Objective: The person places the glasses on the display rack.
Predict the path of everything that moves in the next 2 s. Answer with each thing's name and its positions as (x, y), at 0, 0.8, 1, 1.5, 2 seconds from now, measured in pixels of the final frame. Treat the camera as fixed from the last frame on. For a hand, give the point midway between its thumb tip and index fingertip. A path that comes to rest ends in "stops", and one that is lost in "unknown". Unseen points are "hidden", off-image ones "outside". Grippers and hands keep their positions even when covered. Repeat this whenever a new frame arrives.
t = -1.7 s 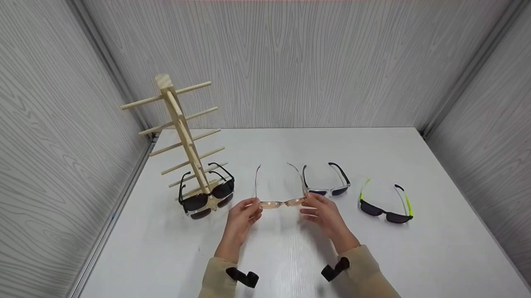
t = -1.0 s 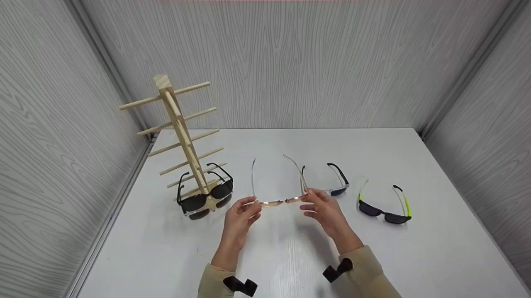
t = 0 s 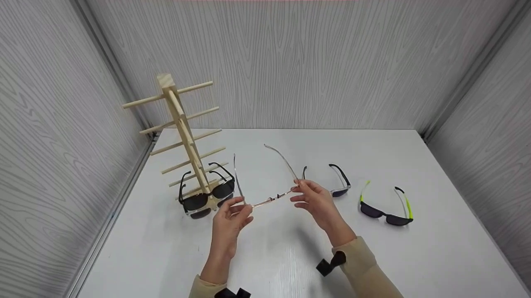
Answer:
thin gold-framed glasses with amber lenses: (274, 199) (256, 197) (251, 197) (241, 195) (226, 193)
left hand: (245, 199) (225, 199) (220, 200) (209, 200) (194, 194)
right hand: (293, 178) (275, 176) (270, 175) (258, 170) (246, 167)

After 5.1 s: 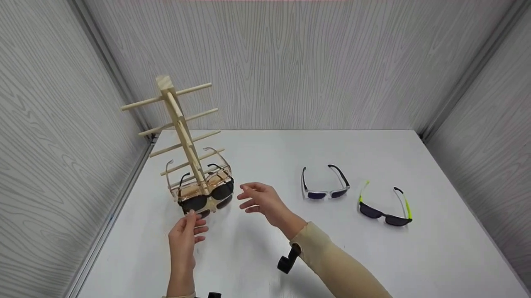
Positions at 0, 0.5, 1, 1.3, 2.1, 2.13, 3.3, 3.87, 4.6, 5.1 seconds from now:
left hand: (194, 208) (207, 215) (218, 218) (224, 219) (248, 217) (249, 217) (283, 209) (292, 202) (296, 192) (300, 191)
right hand: (238, 184) (246, 192) (254, 199) (263, 200) (288, 207) (289, 207) (332, 207) (344, 199) (342, 191) (344, 187)

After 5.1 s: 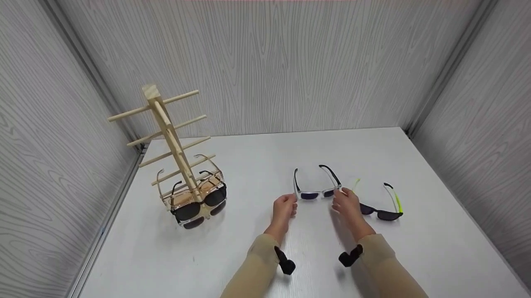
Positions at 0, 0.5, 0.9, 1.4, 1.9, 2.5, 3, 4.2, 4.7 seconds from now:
clear-framed sunglasses with blue lenses and black arms: (320, 193) (320, 193) (320, 193) (319, 192) (316, 195) (311, 198) (308, 201) (304, 202) (298, 203)
left hand: (292, 192) (297, 188) (297, 188) (296, 186) (293, 187) (288, 191) (284, 193) (276, 196) (271, 198)
right hand: (335, 186) (336, 182) (334, 181) (333, 181) (331, 184) (327, 187) (325, 189) (320, 189) (314, 188)

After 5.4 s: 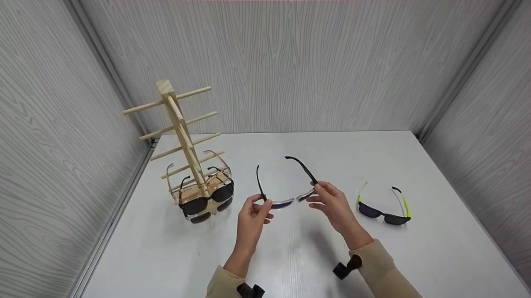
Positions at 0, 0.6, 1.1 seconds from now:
clear-framed sunglasses with blue lenses and black arms: (295, 199) (288, 192) (279, 184)
left hand: (265, 195) (256, 190) (246, 184)
right hand: (309, 181) (300, 173) (290, 164)

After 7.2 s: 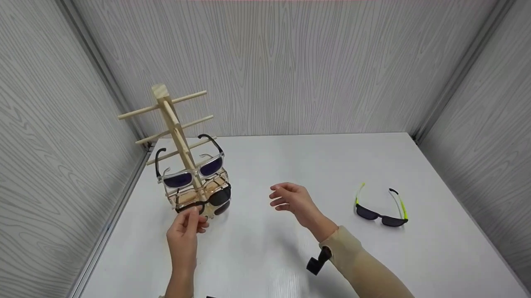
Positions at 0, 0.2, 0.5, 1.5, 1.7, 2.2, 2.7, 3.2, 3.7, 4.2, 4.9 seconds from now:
left hand: (196, 203) (203, 205) (215, 207) (250, 209) (257, 209) (275, 211) (296, 212) (318, 213) (338, 216) (349, 210) (352, 204)
right hand: (269, 185) (274, 187) (284, 193) (320, 208) (328, 211) (350, 219) (373, 224) (395, 225) (407, 225) (407, 221) (402, 217)

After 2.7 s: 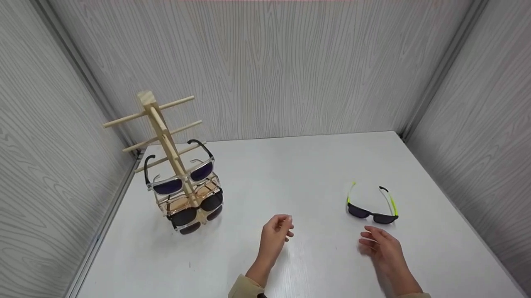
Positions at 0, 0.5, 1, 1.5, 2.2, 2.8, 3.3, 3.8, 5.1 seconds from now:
black sunglasses with neon yellow arms: (372, 214) (372, 214) (372, 214) (372, 214) (372, 214) (372, 213) (373, 216) (370, 219) (356, 220)
left hand: (288, 214) (310, 214) (330, 216) (341, 210) (344, 203) (347, 202) (348, 205) (345, 205) (329, 206)
right hand: (364, 222) (386, 222) (397, 222) (397, 217) (392, 213) (390, 213) (391, 212) (389, 215) (376, 214)

